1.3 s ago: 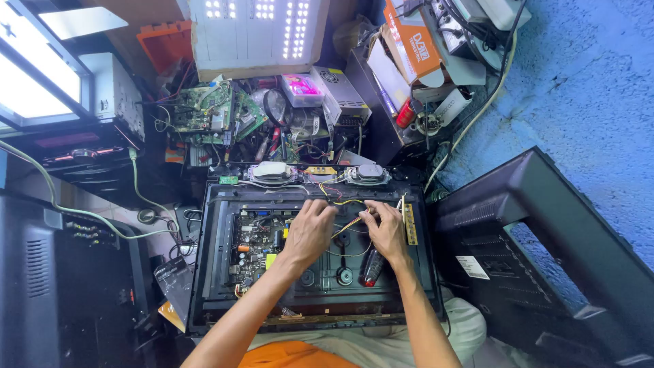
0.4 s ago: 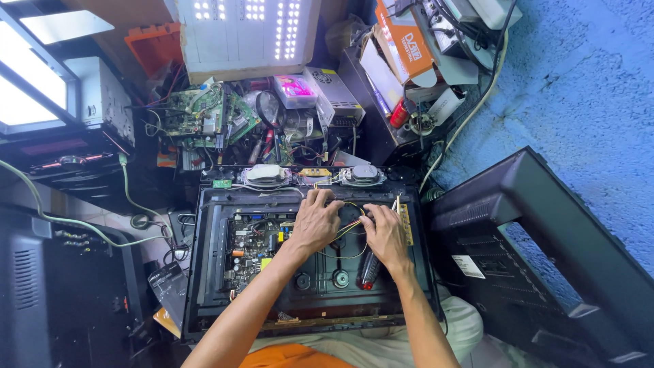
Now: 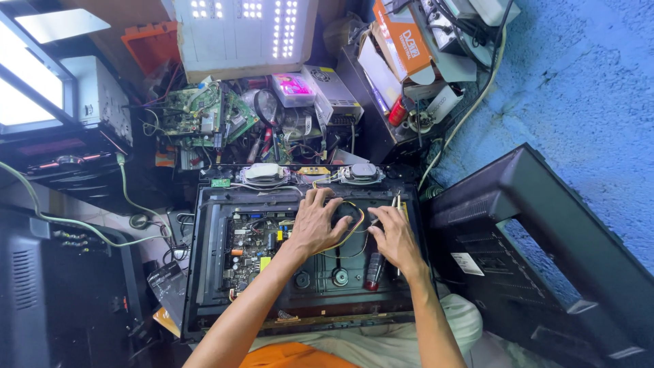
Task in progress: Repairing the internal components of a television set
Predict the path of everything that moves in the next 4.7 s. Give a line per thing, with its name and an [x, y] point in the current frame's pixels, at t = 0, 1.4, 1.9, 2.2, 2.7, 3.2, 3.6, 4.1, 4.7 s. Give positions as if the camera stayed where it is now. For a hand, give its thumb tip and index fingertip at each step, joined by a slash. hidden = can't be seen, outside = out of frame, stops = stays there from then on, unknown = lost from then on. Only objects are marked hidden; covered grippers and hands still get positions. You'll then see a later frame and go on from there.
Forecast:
yellow and red wire bundle: [359, 218] [358, 221] [355, 224] [352, 227] [352, 230] [351, 230] [346, 227] stops
left hand: [346, 219]/[341, 201] [352, 239]/[347, 234] [353, 238]/[346, 232] [343, 249]/[333, 241] [331, 251]/[328, 248] [330, 245]/[324, 247] [326, 242]/[328, 237] stops
right hand: [369, 228]/[368, 211] [365, 227]/[359, 210] [361, 224]/[359, 219] [359, 224]/[358, 219] [355, 236]/[355, 220] [349, 234]/[354, 220] [349, 225]/[356, 218] [345, 223]/[356, 217] [350, 222]/[350, 221]

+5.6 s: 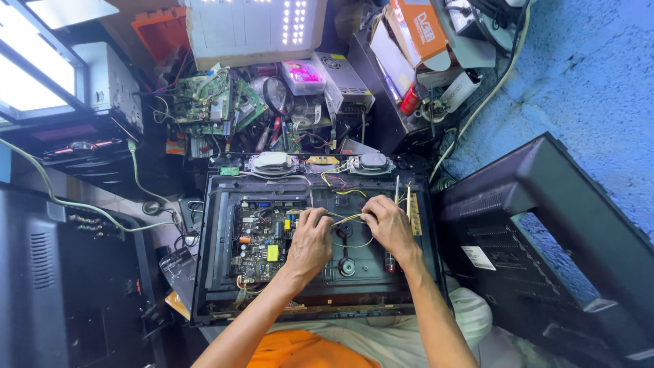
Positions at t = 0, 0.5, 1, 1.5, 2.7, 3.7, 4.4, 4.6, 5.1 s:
yellow and red wire bundle: [355, 216] [353, 215] [351, 216] [352, 215] [363, 196] stops
left hand: [327, 229]/[332, 224] [326, 225]/[328, 223] [321, 232]/[323, 227] [317, 229]/[323, 227] [322, 230]/[317, 230] stops
right hand: [362, 215]/[364, 214] [361, 215]/[365, 215] [359, 216]/[366, 215] [357, 216]/[363, 215] [330, 228]/[329, 224] [329, 224]/[332, 224] [328, 222]/[328, 220] stops

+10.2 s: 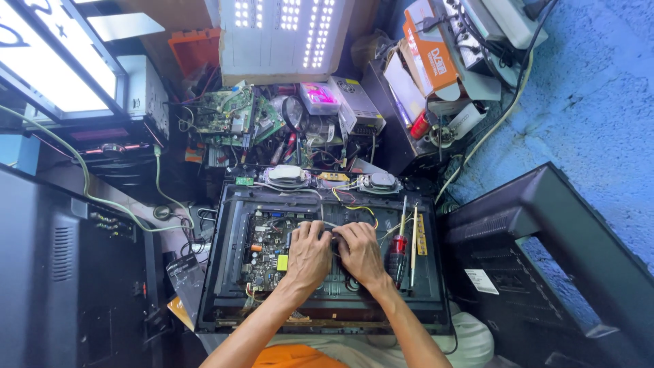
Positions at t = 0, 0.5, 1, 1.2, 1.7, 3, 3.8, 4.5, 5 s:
left hand: [327, 245]/[326, 241] [330, 246]/[330, 240] [339, 238]/[340, 236] [338, 238]/[341, 232] [341, 234]/[346, 232] [340, 234]/[346, 232] [341, 233]/[346, 234] [341, 235]/[346, 231] [353, 215]/[361, 210]
right hand: [338, 239]/[333, 232] [360, 231]/[353, 227] [370, 239]/[371, 225] [387, 244]/[385, 223] [388, 241]/[386, 223] [371, 230]/[369, 210] [372, 226]/[368, 212] [372, 224]/[363, 217] [375, 227]/[363, 215]

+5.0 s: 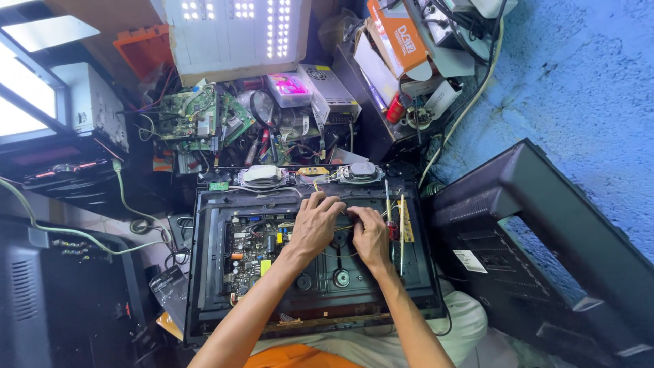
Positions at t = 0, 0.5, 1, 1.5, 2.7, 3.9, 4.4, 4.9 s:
left hand: [335, 212]/[344, 205] [341, 209]/[341, 208] [338, 207]/[340, 205] [332, 209]/[340, 203] [322, 205]/[329, 201] [324, 212]/[336, 199] stops

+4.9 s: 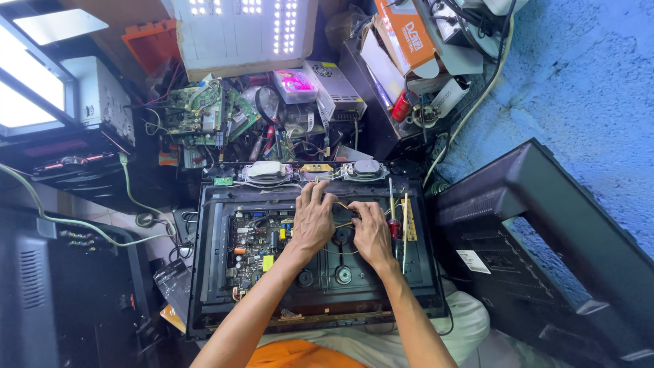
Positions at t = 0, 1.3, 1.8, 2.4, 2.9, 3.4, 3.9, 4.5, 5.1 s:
yellow and red wire bundle: [344, 205] [347, 204] [347, 205] [351, 206] [355, 212] stops
left hand: [327, 210]/[335, 201] [342, 199]/[335, 198] [342, 198]/[337, 197] [347, 204]/[350, 196] [355, 208]/[352, 206] stops
right hand: [354, 218]/[348, 205] [353, 216]/[356, 200] [353, 217]/[355, 207] [352, 218]/[358, 212] stops

